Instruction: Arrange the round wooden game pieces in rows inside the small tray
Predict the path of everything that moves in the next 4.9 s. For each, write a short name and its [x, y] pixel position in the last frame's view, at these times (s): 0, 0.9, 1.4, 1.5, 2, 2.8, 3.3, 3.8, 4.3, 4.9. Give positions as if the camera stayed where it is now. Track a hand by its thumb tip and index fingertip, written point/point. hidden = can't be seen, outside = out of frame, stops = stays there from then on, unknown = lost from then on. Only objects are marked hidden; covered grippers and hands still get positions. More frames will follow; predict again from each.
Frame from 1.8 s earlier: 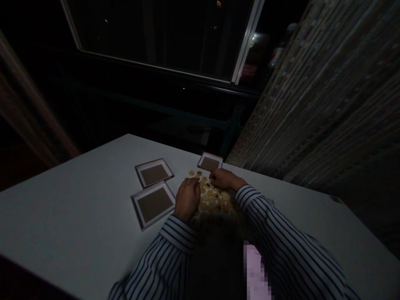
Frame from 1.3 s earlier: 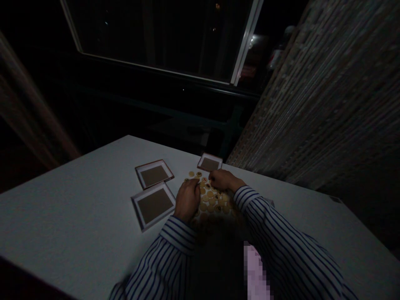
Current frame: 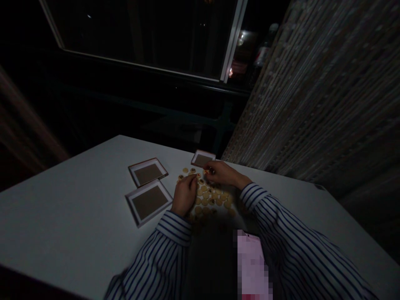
round wooden game piece with red character: [207, 172] [204, 180] [207, 181] [207, 182] [214, 185] [229, 187] [249, 178] [251, 178] stops
left hand: [196, 179]/[198, 175] [203, 179]/[203, 177] [205, 180]/[204, 177] [205, 181]/[205, 177] [214, 185]/[212, 181] [232, 186]/[227, 182] [253, 178]/[248, 172] [253, 178]/[248, 177] [254, 175]/[250, 174] [251, 174]/[249, 173]
right hand: [207, 175]/[203, 170] [205, 183]/[201, 178] [221, 183]/[216, 176] [225, 183]/[220, 177] [239, 188]/[232, 181] [259, 188]/[251, 179] [262, 185]/[252, 178] [258, 183]/[251, 175] [254, 180]/[249, 174] [253, 179]/[249, 172]

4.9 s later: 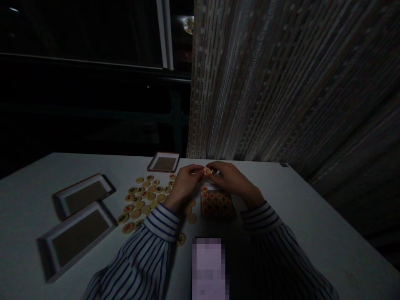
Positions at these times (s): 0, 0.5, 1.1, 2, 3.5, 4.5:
round wooden game piece with red character: [208, 172] [212, 179] [213, 185] [213, 187] [211, 188] [209, 188]
left hand: [206, 170]/[205, 168] [202, 182]/[205, 177] [203, 188]/[206, 188] [203, 192]/[207, 195] stops
right hand: [208, 175]/[204, 168] [214, 182]/[211, 178] [214, 188]/[214, 185] [215, 190]/[214, 186] [214, 189]/[214, 187] [213, 187]/[214, 188]

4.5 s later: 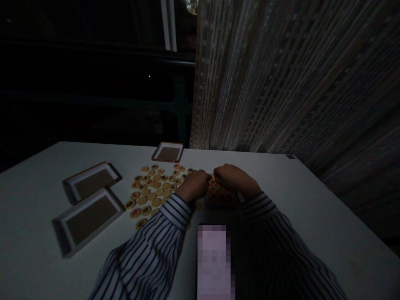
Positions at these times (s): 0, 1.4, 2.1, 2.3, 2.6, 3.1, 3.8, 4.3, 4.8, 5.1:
left hand: [208, 181]/[212, 183] [208, 181]/[210, 184] [210, 181]/[210, 184] [209, 181]/[211, 183] [209, 180]/[212, 183] [209, 179]/[211, 182] [203, 166]/[205, 164] [202, 164]/[203, 167] [168, 159]/[169, 161] [164, 164]/[164, 162]
right hand: [217, 177]/[218, 178] [220, 178]/[218, 178] [220, 178]/[218, 179] [220, 178]/[218, 179] [222, 178]/[218, 178] [221, 177]/[218, 178] [225, 167]/[225, 168] [223, 165]/[224, 167] [217, 161]/[217, 163] [206, 158]/[206, 159]

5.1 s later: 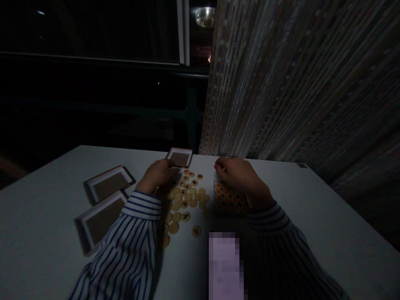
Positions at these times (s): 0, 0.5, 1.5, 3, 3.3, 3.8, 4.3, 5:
round wooden game piece with red character: hidden hidden hidden [195, 159] [202, 165] [198, 159] [225, 163] [228, 166]
left hand: [175, 169]/[175, 168] [173, 173]/[170, 176] [173, 176]/[170, 176] [201, 161]/[199, 156] [208, 167]/[207, 163] [206, 161]/[203, 157] [233, 163]/[231, 161] [234, 166]/[235, 165]
right hand: [218, 166]/[217, 166] [205, 168]/[206, 166] [204, 172]/[204, 169] [219, 164]/[218, 159] [232, 166]/[230, 161] [239, 167]/[236, 161] [249, 165]/[244, 159] [244, 167]/[240, 160]

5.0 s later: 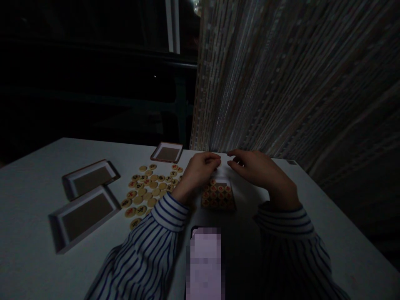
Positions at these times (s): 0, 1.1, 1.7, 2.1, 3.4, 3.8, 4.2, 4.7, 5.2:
round wooden game piece with red character: [214, 161] [221, 168] [219, 170] [219, 171] [220, 181] stops
left hand: [221, 161]/[222, 160] [216, 166]/[216, 163] [217, 168]/[216, 163] [215, 168]/[215, 164] [205, 168]/[205, 164] [207, 171]/[205, 168] [205, 174]/[204, 170] [203, 176]/[204, 172] [201, 176]/[204, 172]
right hand: [230, 162]/[227, 155] [222, 169]/[218, 165] [221, 173]/[218, 167] [221, 174]/[220, 171] [224, 182]/[223, 179] stops

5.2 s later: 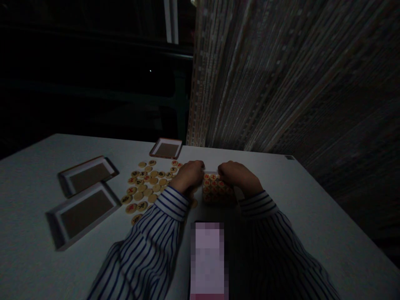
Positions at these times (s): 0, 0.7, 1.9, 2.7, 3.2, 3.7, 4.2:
left hand: [202, 172]/[204, 168] [202, 171]/[204, 168] [204, 172]/[204, 169] [202, 173]/[204, 169] [204, 173]/[204, 169] [204, 166]/[204, 165] [198, 157]/[199, 159]
right hand: [223, 176]/[222, 174] [224, 175]/[222, 176] [226, 177]/[222, 175] [225, 177]/[222, 176] [226, 176]/[222, 175] [225, 164]/[226, 164] [225, 157]/[224, 156]

